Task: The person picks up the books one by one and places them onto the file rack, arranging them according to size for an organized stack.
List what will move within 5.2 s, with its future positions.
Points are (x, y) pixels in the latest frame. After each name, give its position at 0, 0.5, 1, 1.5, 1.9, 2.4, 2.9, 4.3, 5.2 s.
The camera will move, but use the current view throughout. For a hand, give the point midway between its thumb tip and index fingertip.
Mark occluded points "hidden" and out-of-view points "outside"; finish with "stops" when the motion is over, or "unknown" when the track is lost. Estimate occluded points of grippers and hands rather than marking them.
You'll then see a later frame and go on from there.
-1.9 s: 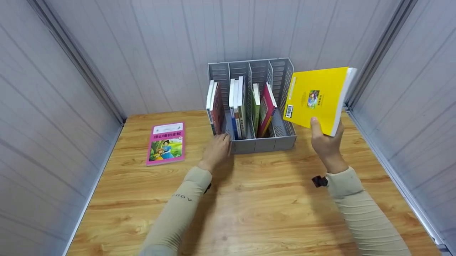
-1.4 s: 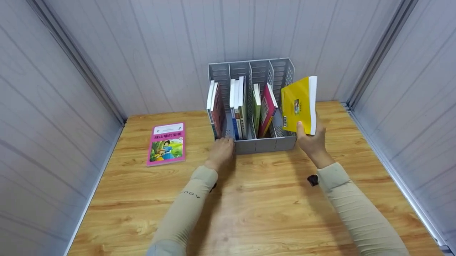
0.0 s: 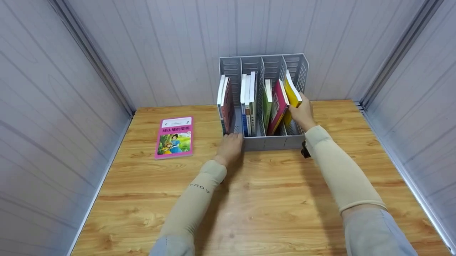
left hand: (238, 139) (238, 138) (238, 138) (233, 138) (210, 138) (180, 139) (165, 148) (167, 152) (171, 150)
right hand: (289, 99) (287, 103) (289, 104) (297, 105) (294, 118) (283, 131) (276, 136) stops

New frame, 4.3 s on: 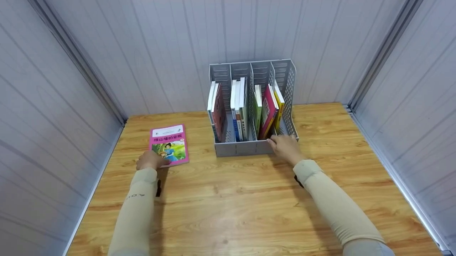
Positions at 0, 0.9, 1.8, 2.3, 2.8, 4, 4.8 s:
pink picture book: (169, 145) (170, 146) (172, 143) (175, 137) (175, 130) (193, 101) hidden
left hand: (160, 160) (163, 157) (165, 151) (168, 145) (168, 140) (179, 127) unknown
right hand: (267, 142) (267, 141) (267, 141) (267, 141) (267, 142) (262, 122) unknown

